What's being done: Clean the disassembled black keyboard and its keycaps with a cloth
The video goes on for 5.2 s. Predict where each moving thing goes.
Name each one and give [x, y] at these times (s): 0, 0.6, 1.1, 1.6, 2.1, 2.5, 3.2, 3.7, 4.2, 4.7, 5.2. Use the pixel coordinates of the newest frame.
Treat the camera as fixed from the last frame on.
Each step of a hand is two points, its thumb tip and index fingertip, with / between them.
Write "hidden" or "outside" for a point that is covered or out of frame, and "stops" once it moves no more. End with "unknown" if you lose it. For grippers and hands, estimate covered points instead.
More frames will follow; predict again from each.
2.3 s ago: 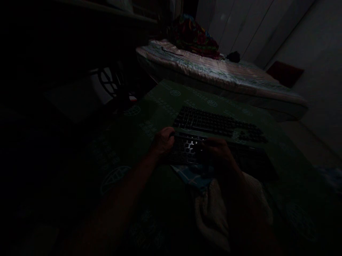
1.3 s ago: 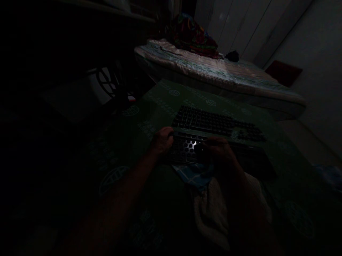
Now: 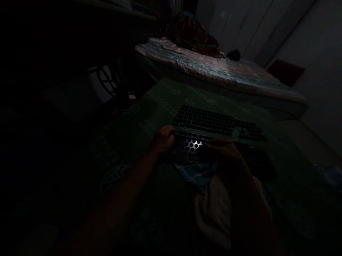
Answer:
right hand: [205, 147]/[205, 147] [207, 144]/[206, 144] [209, 144]/[210, 145] [208, 143]/[209, 144] [210, 140]/[212, 141] [210, 140]/[212, 142] [210, 142]/[212, 143] [209, 141]/[210, 142] stops

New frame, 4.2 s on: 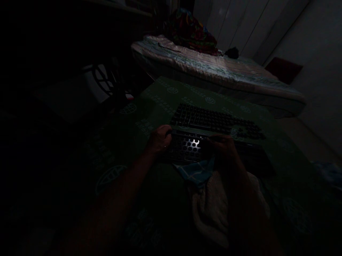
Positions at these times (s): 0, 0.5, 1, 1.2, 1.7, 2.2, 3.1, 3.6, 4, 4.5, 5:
small dark cleaning brush: [207, 142] [206, 142] [207, 143] [207, 143] [204, 143] [211, 143] [211, 143] [214, 142] [215, 140] [211, 141] [211, 142]
right hand: [206, 141]/[208, 141] [206, 142]/[206, 143] [206, 143]/[206, 143] [206, 142]/[207, 142] [203, 143]/[204, 144] [210, 144]/[210, 144] [210, 144]/[211, 144] [213, 141]/[214, 144] [213, 139]/[215, 141] [210, 140]/[212, 143] [209, 141]/[213, 143]

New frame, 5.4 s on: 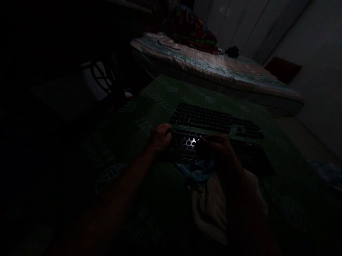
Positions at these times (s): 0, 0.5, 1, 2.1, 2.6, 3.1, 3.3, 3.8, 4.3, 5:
small dark cleaning brush: [203, 142] [204, 144] [200, 143] [208, 144] [203, 145] [201, 145] [199, 144] [197, 147] [194, 147] [191, 148]
right hand: [203, 141]/[203, 142] [204, 143]/[205, 144] [198, 142]/[199, 143] [204, 145]/[205, 145] [200, 146]/[201, 146] [200, 146]/[201, 146] [198, 143]/[198, 144] [195, 147]/[196, 148] [191, 148]/[192, 149] [187, 152]/[188, 152]

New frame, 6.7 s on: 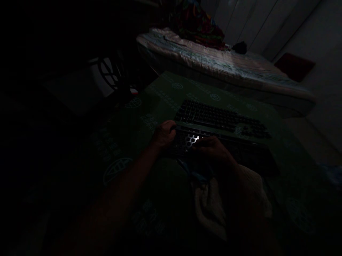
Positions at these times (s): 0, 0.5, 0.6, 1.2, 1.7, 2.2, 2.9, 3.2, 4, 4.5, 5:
small dark cleaning brush: [196, 146] [199, 145] [199, 145] [200, 150] [203, 150] [213, 150] [210, 147] [209, 149] [215, 147] [214, 146] [213, 150]
right hand: [192, 151]/[193, 151] [196, 149]/[198, 149] [196, 149]/[198, 149] [199, 154]/[199, 154] [204, 154]/[201, 154] [212, 153]/[211, 155] [209, 148]/[209, 148] [208, 152]/[208, 152] [213, 148]/[213, 149] [213, 149]/[213, 150] [212, 152]/[212, 153]

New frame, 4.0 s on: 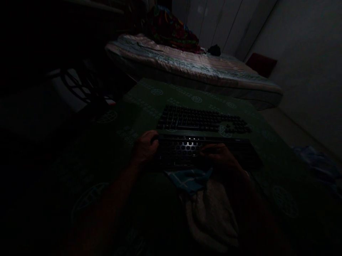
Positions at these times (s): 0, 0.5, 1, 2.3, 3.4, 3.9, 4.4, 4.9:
small dark cleaning brush: [201, 153] [199, 153] [199, 157] [201, 155] [204, 149] [208, 149] [207, 148] [206, 147]
right hand: [198, 155]/[199, 155] [199, 156]/[200, 157] [198, 160]/[199, 160] [201, 160]/[201, 159] [204, 151]/[203, 150] [208, 150]/[206, 150] [205, 150]/[203, 151] [206, 146]/[204, 145]

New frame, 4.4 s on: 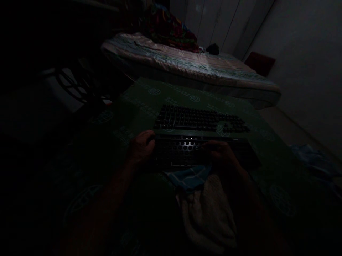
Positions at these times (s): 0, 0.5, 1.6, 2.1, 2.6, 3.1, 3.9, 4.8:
small dark cleaning brush: [204, 148] [203, 147] [206, 148] [209, 145] [207, 145] [205, 145] [210, 144] [210, 141]
right hand: [202, 151]/[200, 151] [203, 146]/[201, 145] [207, 152]/[205, 150] [210, 147]/[207, 145] [207, 149]/[204, 149] [205, 145]/[203, 146] [209, 143]/[209, 145] [211, 140]/[210, 140]

